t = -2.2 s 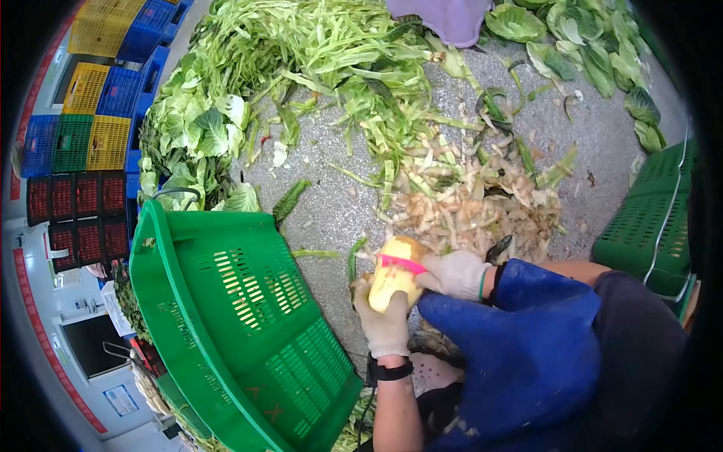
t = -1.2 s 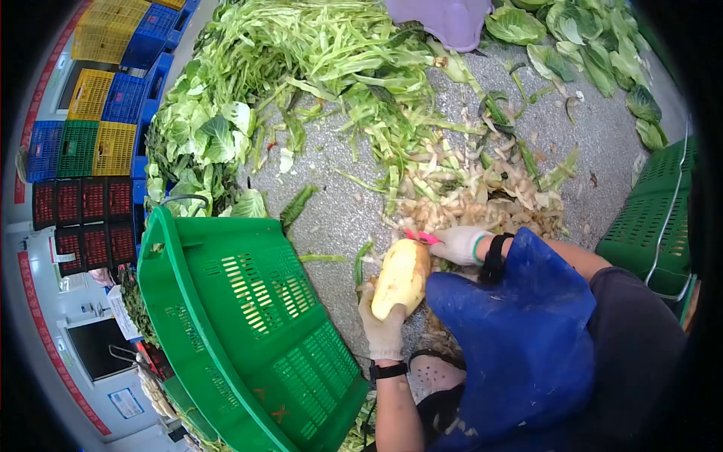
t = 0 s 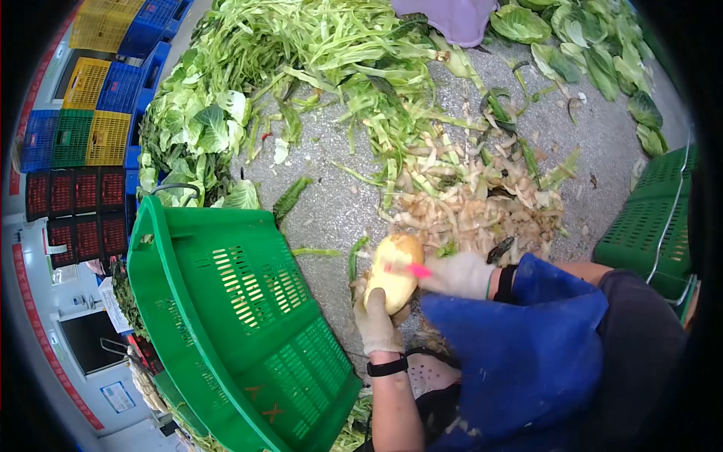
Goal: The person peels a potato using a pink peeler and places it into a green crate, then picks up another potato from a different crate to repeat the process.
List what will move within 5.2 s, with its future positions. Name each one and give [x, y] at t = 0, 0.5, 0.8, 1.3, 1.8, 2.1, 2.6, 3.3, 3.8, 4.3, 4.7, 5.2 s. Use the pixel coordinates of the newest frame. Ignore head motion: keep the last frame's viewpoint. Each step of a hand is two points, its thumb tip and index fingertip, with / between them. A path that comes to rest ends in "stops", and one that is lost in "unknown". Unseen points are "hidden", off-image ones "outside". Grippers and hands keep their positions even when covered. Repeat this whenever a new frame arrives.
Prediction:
large yellow potato: [394, 273] [396, 274] [400, 272] [404, 281] [405, 286] [406, 286] [405, 289] [393, 281] [393, 282] [395, 283] [395, 284] [415, 294]
pink peeler: [411, 269] [424, 233] [422, 231] [430, 234] [421, 241] [427, 239] [421, 251] [401, 289] [413, 235] [415, 235] [410, 241] [422, 237]
left hand: [377, 291]/[380, 280] [381, 291]/[380, 281] [386, 285]/[379, 276] [374, 288]/[390, 279] [374, 293]/[391, 286] [382, 295]/[388, 286] [390, 298]/[382, 287] [365, 286]/[390, 278] [364, 297]/[390, 285] [364, 296]/[386, 284] [362, 293]/[385, 285] [418, 301]/[382, 289]
right hand: [428, 279]/[435, 266] [434, 248]/[443, 240] [433, 250]/[441, 242] [438, 252]/[452, 249] [437, 263]/[447, 254] [435, 257]/[442, 249] [436, 267]/[450, 262] [427, 284]/[436, 279] [426, 255]/[438, 249] [424, 251]/[431, 247] [426, 252]/[435, 243] [434, 251]/[440, 242]

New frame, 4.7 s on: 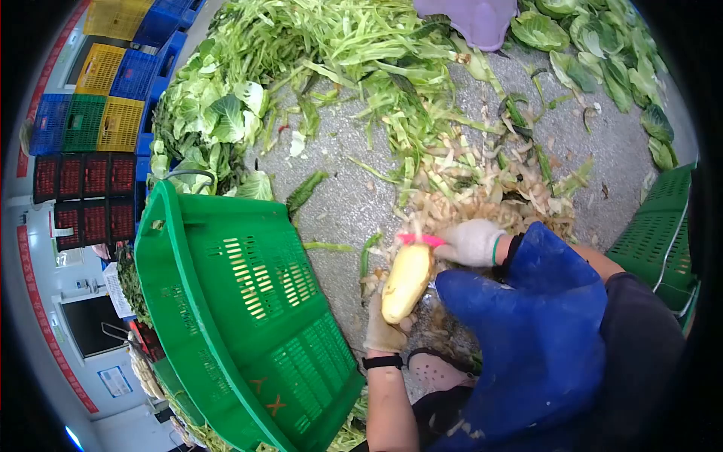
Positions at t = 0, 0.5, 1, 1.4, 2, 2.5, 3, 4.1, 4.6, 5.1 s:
large yellow potato: [407, 282] [426, 293] [425, 280] [421, 273] [423, 273] [421, 274] [390, 270] [418, 252] [421, 256] [407, 257]
pink peeler: [424, 240] [436, 237] [438, 250] [437, 261] [454, 220] [444, 235] [410, 243] [419, 250] [445, 215] [421, 236]
left hand: [373, 289]/[397, 283] [428, 300]/[393, 286] [433, 294]/[404, 267] [432, 288]/[400, 260] [432, 293]/[399, 263] [427, 286]/[394, 257] [404, 283]/[378, 263] [433, 276]/[393, 259] [427, 283]/[396, 262] [430, 274]/[395, 262]
right hand: [439, 251]/[449, 244] [447, 251]/[454, 242] [451, 264]/[460, 258] [458, 270]/[458, 265] [464, 243]/[470, 242] [452, 253]/[459, 248] [425, 258]/[434, 251] [443, 248]/[455, 245] [449, 231]/[456, 229] [437, 248]/[444, 244]

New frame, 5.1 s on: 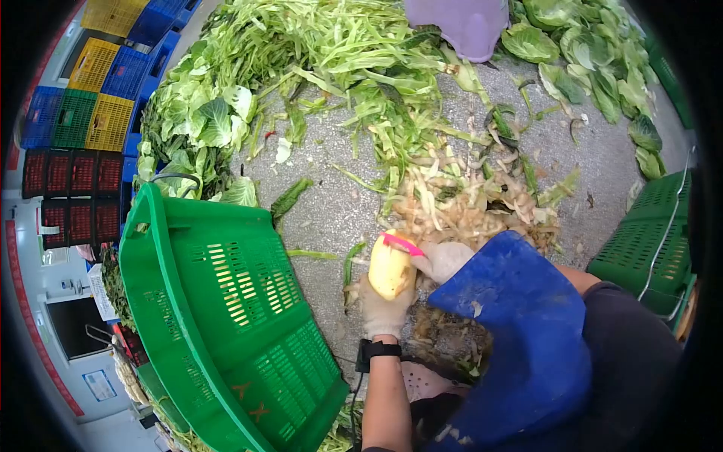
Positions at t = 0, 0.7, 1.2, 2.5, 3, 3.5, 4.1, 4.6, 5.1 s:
large yellow potato: [391, 266] [396, 267] [410, 266] [406, 261] [415, 261] [400, 260] [387, 258] [400, 264] [416, 270]
pink peeler: [404, 245] [409, 236] [418, 226] [444, 240] [436, 237] [424, 248] [429, 230] [420, 230] [446, 242]
left hand: [414, 283]/[378, 271] [425, 284]/[391, 272] [417, 264]/[392, 260] [431, 283]/[384, 259] [412, 288]/[389, 246] [406, 290]/[392, 243] [389, 283]/[376, 247] [416, 273]/[385, 251] [430, 287]/[398, 264]
right hand: [420, 257]/[427, 253] [417, 254]/[425, 256] [428, 244]/[435, 247] [444, 250]/[446, 248] [442, 256]/[444, 248] [438, 265]/[439, 255] [433, 248]/[440, 247] [429, 253]/[439, 256] [441, 259]/[451, 260]

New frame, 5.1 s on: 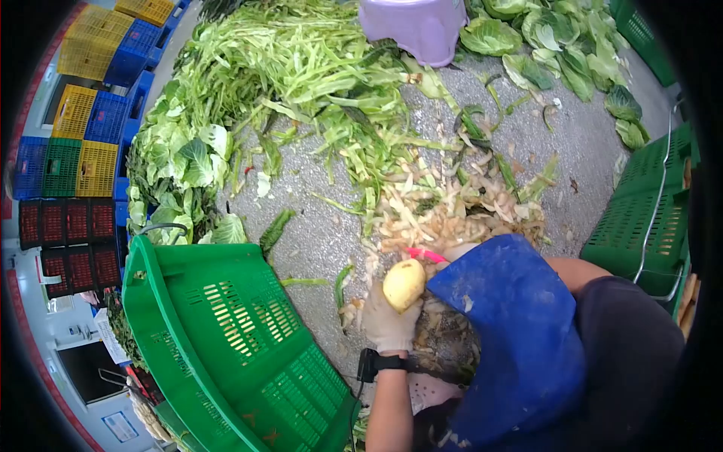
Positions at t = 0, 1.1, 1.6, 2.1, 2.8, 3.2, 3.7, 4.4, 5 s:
large yellow potato: [403, 286] [391, 289] [385, 291] [392, 284] [388, 286] [388, 291] [419, 300] [408, 305] [411, 307]
pink peeler: [428, 255] [419, 239] [379, 268] [400, 234] [398, 244] [410, 248] [421, 274] hidden hidden
left hand: [419, 300]/[384, 282] [407, 304]/[366, 285] [413, 297]/[370, 295] [413, 294]/[370, 285] [401, 300]/[379, 276] [396, 296]/[374, 273] [434, 311]/[407, 287] [417, 311]/[388, 289] [417, 308]/[391, 295]
right hand: [425, 273]/[436, 271] [429, 266]/[438, 264] [406, 278]/[416, 272] [412, 248]/[421, 246] [413, 270]/[425, 265] [418, 266]/[428, 265] [445, 278]/[450, 275] unknown

